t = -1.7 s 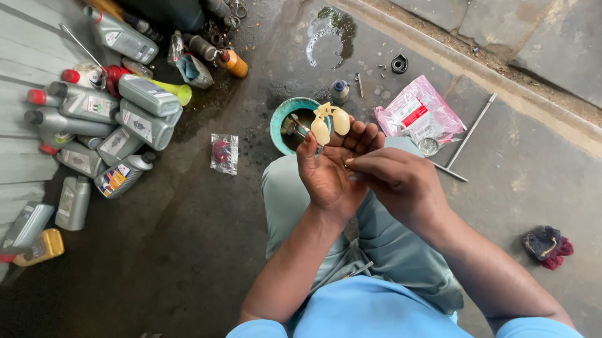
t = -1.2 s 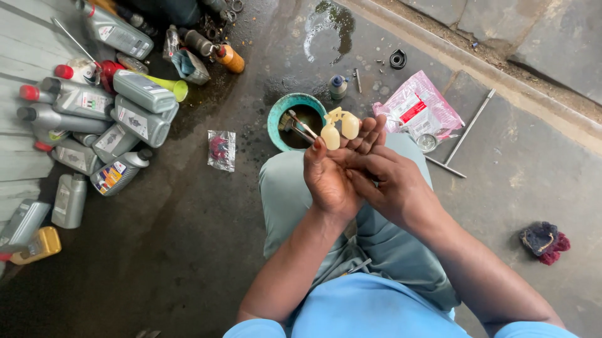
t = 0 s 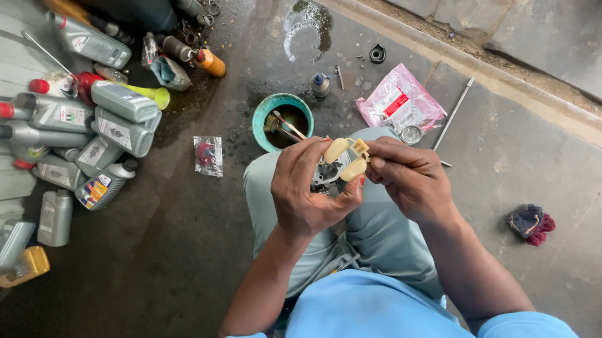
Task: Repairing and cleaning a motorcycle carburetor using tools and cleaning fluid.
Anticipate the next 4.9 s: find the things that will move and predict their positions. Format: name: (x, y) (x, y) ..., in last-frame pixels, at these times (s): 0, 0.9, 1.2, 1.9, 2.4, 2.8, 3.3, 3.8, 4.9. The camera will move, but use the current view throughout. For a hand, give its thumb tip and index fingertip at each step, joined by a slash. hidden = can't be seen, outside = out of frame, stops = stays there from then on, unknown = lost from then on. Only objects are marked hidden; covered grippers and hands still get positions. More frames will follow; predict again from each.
cream plastic carburetor float: (347, 158) (346, 164) (346, 165) (343, 165) (343, 165) (341, 166) (322, 166) (329, 166) (327, 168)
metal carburetor body: (326, 176) (326, 176) (326, 176) (326, 176) (326, 176) (326, 176) (326, 176) (320, 164) (316, 167)
left hand: (359, 176)/(328, 143) (356, 181)/(327, 148) (356, 182)/(326, 148) (354, 181)/(324, 147) (352, 182)/(325, 148) (351, 182)/(321, 148) (323, 185)/(308, 151) (329, 184)/(315, 151) (328, 192)/(317, 152)
right hand: (379, 165)/(363, 149) (371, 152)/(365, 143) (369, 152)/(363, 142) (367, 152)/(361, 137) (364, 151)/(360, 137) (370, 148)/(364, 135) (388, 131)/(380, 133) (354, 162)/(356, 164) (350, 162)/(352, 163)

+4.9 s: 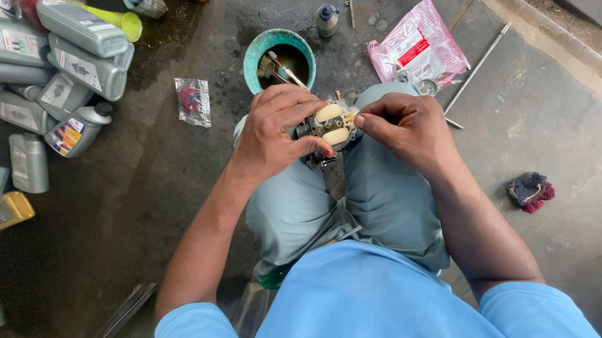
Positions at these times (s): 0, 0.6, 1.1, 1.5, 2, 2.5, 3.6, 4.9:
cream plastic carburetor float: (334, 125) (332, 124) (332, 125) (332, 125) (331, 124) (327, 121) (326, 119) (322, 112)
metal carburetor body: (327, 132) (326, 131) (326, 132) (325, 132) (326, 130) (317, 125) (313, 123) (318, 145)
left hand: (333, 154)/(323, 105) (328, 151)/(321, 103) (329, 153)/(323, 104) (328, 152)/(323, 103) (325, 154)/(324, 103) (320, 146)/(317, 102) (319, 141)/(315, 99) (312, 137)/(314, 96)
right hand: (361, 120)/(362, 120) (356, 121)/(360, 120) (355, 120)/(361, 119) (354, 119)/(360, 119) (352, 116)/(360, 118) (351, 112)/(357, 115) (351, 110)/(356, 114) (381, 89)/(366, 102)

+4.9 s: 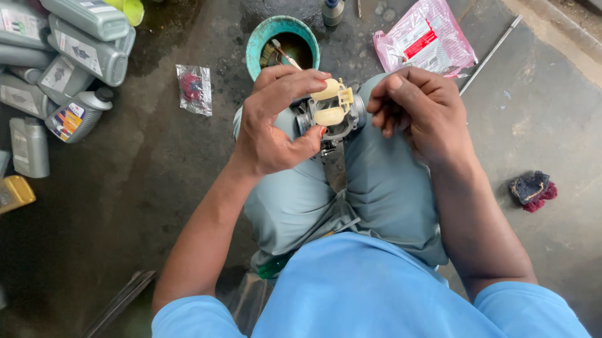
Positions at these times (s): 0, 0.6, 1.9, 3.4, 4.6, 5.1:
cream plastic carburetor float: (330, 101) (311, 104) (330, 122) (339, 127) (340, 137) (325, 125)
left hand: (318, 127)/(323, 84) (315, 128)/(287, 82) (334, 151)/(301, 106) (341, 156)/(312, 110) (342, 164)/(319, 117) (327, 150)/(298, 100)
right hand: (392, 79)/(376, 92) (371, 115)/(369, 103) (364, 112)/(348, 108) (370, 123)/(364, 103) (368, 134)/(375, 104) (392, 83)/(362, 84)

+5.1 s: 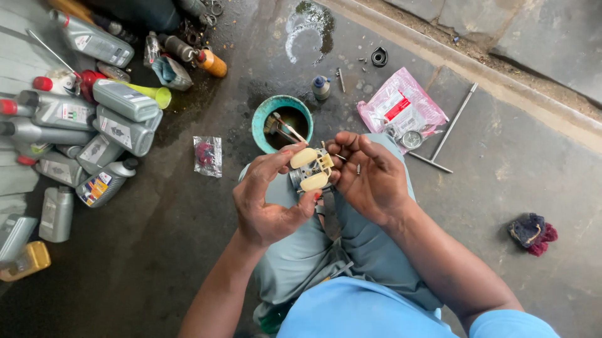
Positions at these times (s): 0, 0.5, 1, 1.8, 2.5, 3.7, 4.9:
cream plastic carburetor float: (311, 169) (302, 171) (317, 178) (334, 178) (334, 178) (330, 182) (326, 180)
small metal float needle valve: (358, 169) (406, 144) hidden hidden hidden hidden hidden
thin metal float hinge pin: (341, 158) (414, 140) hidden hidden hidden hidden hidden
left hand: (315, 189)/(289, 152) (307, 192)/(279, 156) (322, 202)/(295, 163) (339, 201)/(314, 164) (339, 201)/(314, 163) (333, 205)/(307, 168) (329, 203)/(305, 167)
right hand: (364, 137)/(342, 139) (411, 142)/(407, 123) (399, 149)/(386, 144) (362, 170)/(354, 164) (356, 167)/(348, 164) (353, 175)/(345, 160) (352, 168)/(339, 164)

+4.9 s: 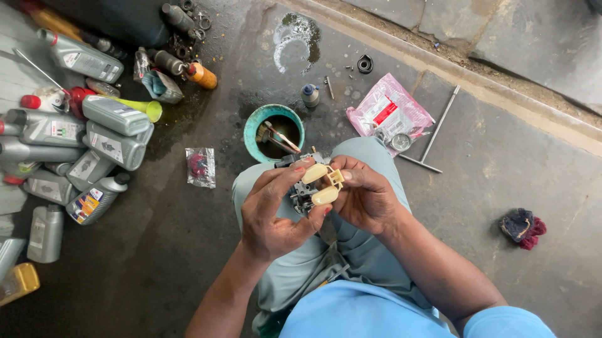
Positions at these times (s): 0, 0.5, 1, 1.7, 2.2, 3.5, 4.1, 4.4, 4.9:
cream plastic carburetor float: (322, 184) (321, 185) (316, 181) (310, 170) (309, 169) (313, 171) (312, 175) stops
left hand: (325, 206)/(300, 170) (325, 205)/(299, 171) (320, 203)/(294, 166) (309, 194)/(289, 147) (311, 194)/(294, 151) (315, 196)/(298, 153) (313, 200)/(300, 155) stops
right hand: (346, 172)/(333, 169) (345, 174)/(335, 169) (358, 161)/(347, 157) (334, 175)/(326, 155) (337, 176)/(323, 156) (337, 177)/(328, 157) (336, 179)/(327, 165) stops

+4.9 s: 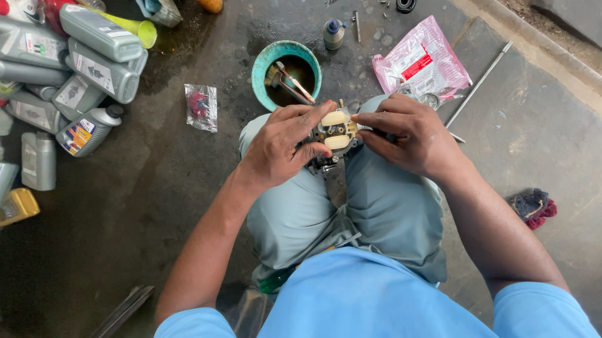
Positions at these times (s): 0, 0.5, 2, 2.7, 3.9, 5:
left hand: (332, 157)/(331, 103) (331, 154)/(330, 103) (328, 154)/(325, 107) (328, 153)/(332, 111) (326, 154)/(333, 109) (321, 150)/(331, 113)

